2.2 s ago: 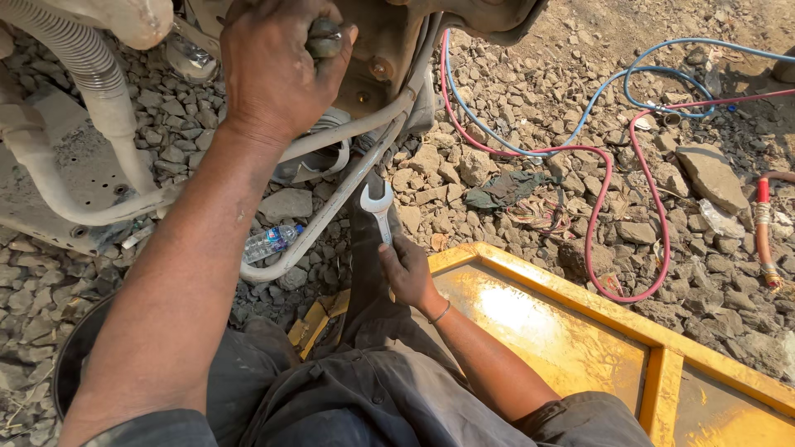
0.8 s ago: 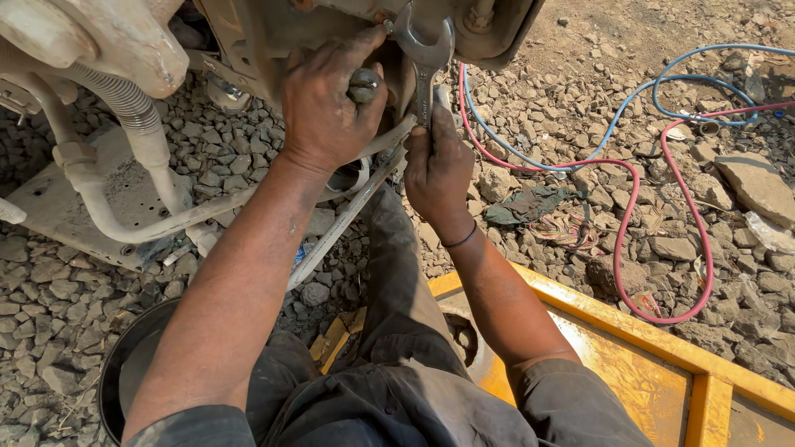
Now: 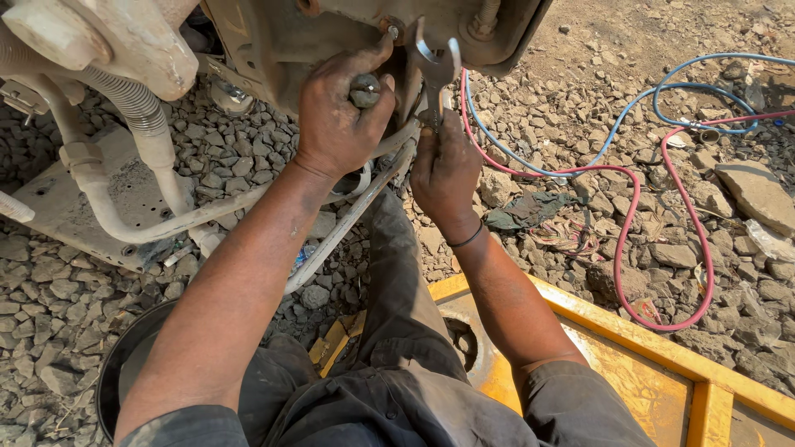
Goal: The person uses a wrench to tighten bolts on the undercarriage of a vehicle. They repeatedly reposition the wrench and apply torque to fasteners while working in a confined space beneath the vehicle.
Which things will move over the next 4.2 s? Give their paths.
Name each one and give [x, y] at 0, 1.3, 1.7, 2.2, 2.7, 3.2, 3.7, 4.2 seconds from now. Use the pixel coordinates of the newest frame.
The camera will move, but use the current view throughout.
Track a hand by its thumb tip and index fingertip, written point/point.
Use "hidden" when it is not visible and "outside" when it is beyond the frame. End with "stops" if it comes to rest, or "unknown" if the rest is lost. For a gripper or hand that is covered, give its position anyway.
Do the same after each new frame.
silver open-end wrench: [434, 99] [436, 108] [433, 92] [440, 89] [437, 86] [442, 85] [438, 80] [455, 89]
green-handled screwdriver: [365, 92] [347, 86] [349, 84] stops
right hand: [428, 128]/[438, 108] [425, 125]/[438, 105] [433, 117]/[452, 94] [438, 112]/[448, 98] [438, 112]/[457, 89] [439, 108]/[449, 92] [442, 108]/[461, 84] [444, 111]/[461, 92]

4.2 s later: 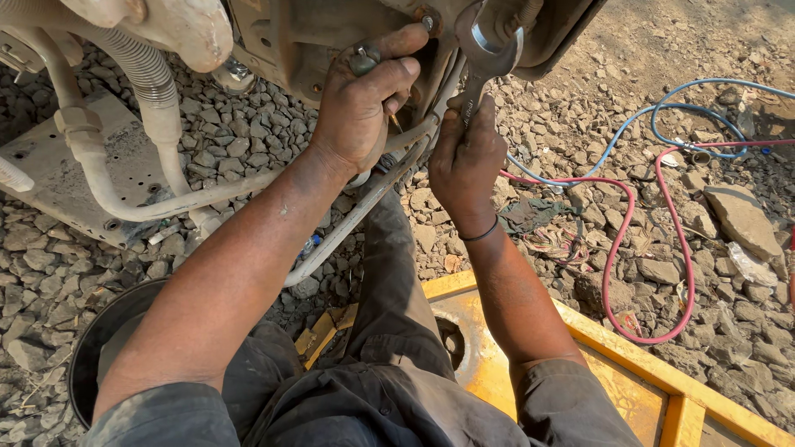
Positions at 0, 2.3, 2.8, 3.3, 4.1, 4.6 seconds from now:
silver open-end wrench: [473, 89] [426, 101] [386, 156] [421, 98] [391, 145] [398, 143]
green-handled screwdriver: [368, 67] hidden hidden hidden hidden [318, 28]
left hand: [406, 65]/[418, 36] [300, 8]/[270, 8] [304, 11]/[267, 8] unknown
right hand: [459, 110]/[479, 93] [418, 130]/[429, 135] [403, 158]/[414, 153] [408, 136]/[415, 137] [404, 156]/[412, 150] [403, 172]/[414, 164]

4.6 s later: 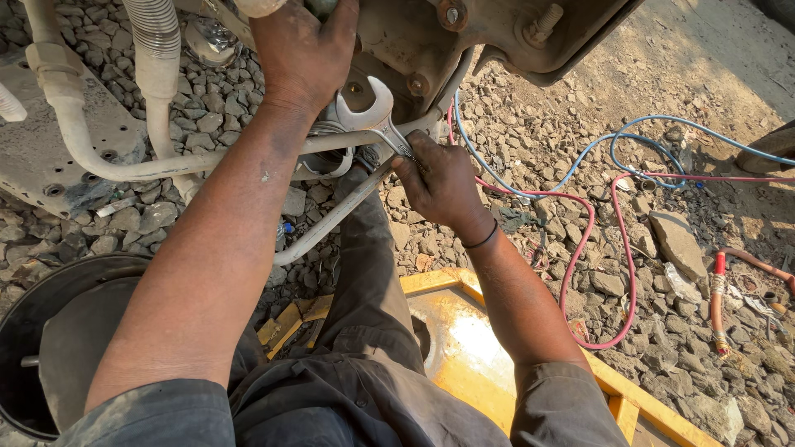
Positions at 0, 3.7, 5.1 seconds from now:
silver open-end wrench: [391, 134] [410, 122] [434, 105]
left hand: [346, 3]/[325, 13] outside outside
right hand: [394, 164]/[405, 158] [418, 137]/[429, 137] [428, 135]/[440, 140]

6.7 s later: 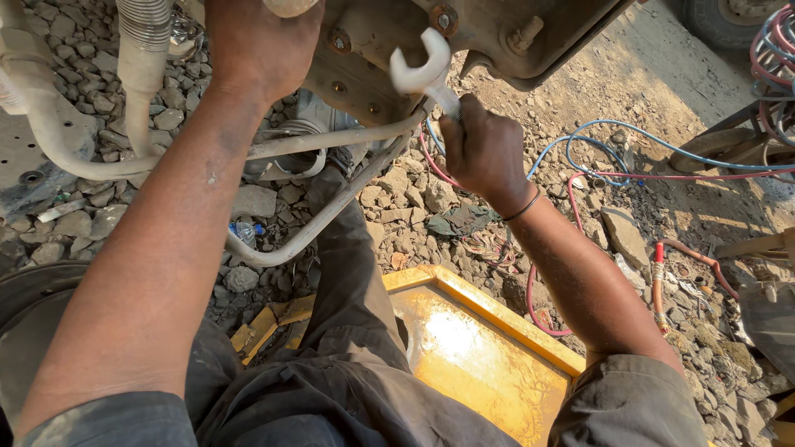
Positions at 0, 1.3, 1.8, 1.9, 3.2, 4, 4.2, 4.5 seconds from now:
silver open-end wrench: [445, 97] [462, 103] [420, 173] [483, 82] [471, 105] [415, 178] [481, 82] [414, 189]
left hand: [313, 15]/[301, 12] [334, 116]/[313, 105] [332, 114]/[314, 102] [331, 113]/[316, 99] [331, 110]/[313, 100] stops
right hand: [441, 121]/[455, 126] [454, 131]/[471, 138] [441, 151]/[459, 152] [467, 117]/[482, 125] [461, 124]/[480, 132] [435, 167]/[453, 168] [462, 112]/[475, 124] [439, 155]/[460, 158]

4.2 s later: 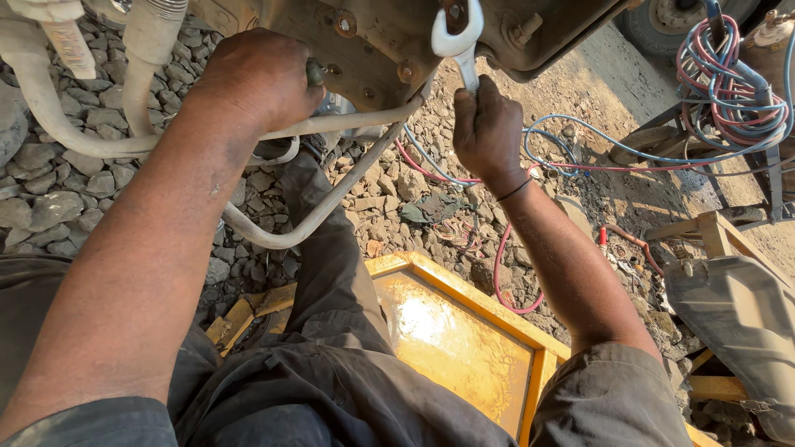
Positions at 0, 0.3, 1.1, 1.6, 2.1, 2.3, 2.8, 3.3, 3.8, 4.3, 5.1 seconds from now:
silver open-end wrench: [468, 72] [403, 174] [456, 74] [444, 109] [419, 138] [465, 74] [435, 121] [406, 134] [339, 247] [316, 277] [311, 278]
green-handled screwdriver: [314, 72] [313, 72] [314, 72] [314, 73] [313, 72] [312, 71] [312, 73] [306, 73] [416, 102] [406, 112] [382, 97]
left hand: [317, 96]/[293, 82] [315, 94]/[291, 80] [314, 96]/[289, 82] [315, 95]/[292, 80] [313, 95]/[289, 77] [313, 96]/[289, 79] [313, 93]/[288, 73] [311, 94]/[289, 75] [386, 159]/[405, 155] [414, 192]/[407, 188] [398, 175]/[390, 170]
right hand: [450, 100]/[461, 113] [427, 141]/[447, 145] [443, 102]/[460, 109] [443, 121]/[460, 129] [437, 139]/[456, 139] [447, 108]/[465, 120] [439, 121]/[460, 131] [412, 155]/[425, 166] [332, 255]/[334, 270] [305, 283]/[306, 294] [298, 284]/[300, 298]

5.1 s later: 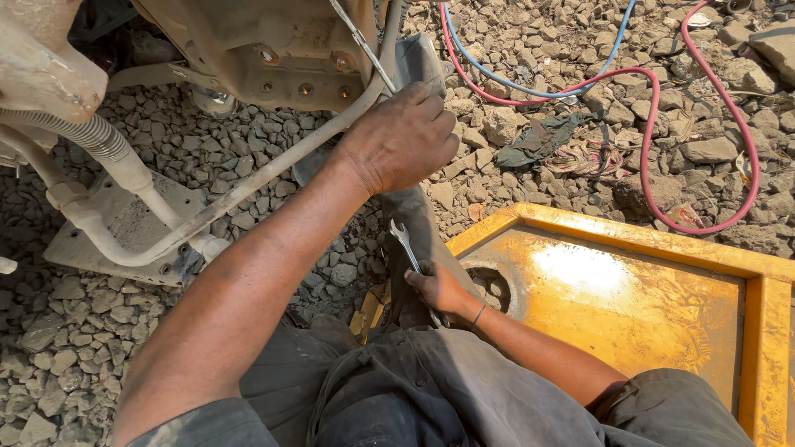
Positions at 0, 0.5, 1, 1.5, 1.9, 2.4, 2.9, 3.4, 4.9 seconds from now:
silver open-end wrench: [415, 264] [414, 266] [425, 250] [444, 222] [441, 187] [435, 243] [431, 253] [439, 204] [442, 242]
green-handled screwdriver: [384, 77] [381, 77] [378, 72] [383, 70] [376, 71] [385, 80] [381, 70] [382, 65] [390, 62]
left hand: [435, 148]/[426, 145] [424, 142]/[415, 140] [418, 134]/[412, 134] [424, 125]/[416, 127] [419, 126]/[409, 124] [418, 140]/[410, 136] [423, 129]/[416, 124] [428, 121]/[418, 117] [441, 121]/[431, 120]
right hand: [405, 273]/[410, 284] [404, 274]/[411, 285] [414, 238]/[412, 239] [434, 208]/[434, 212] [430, 210]/[437, 200] [423, 243]/[431, 240] [420, 250]/[426, 249] [428, 207]/[434, 202] [431, 242]/[437, 241]

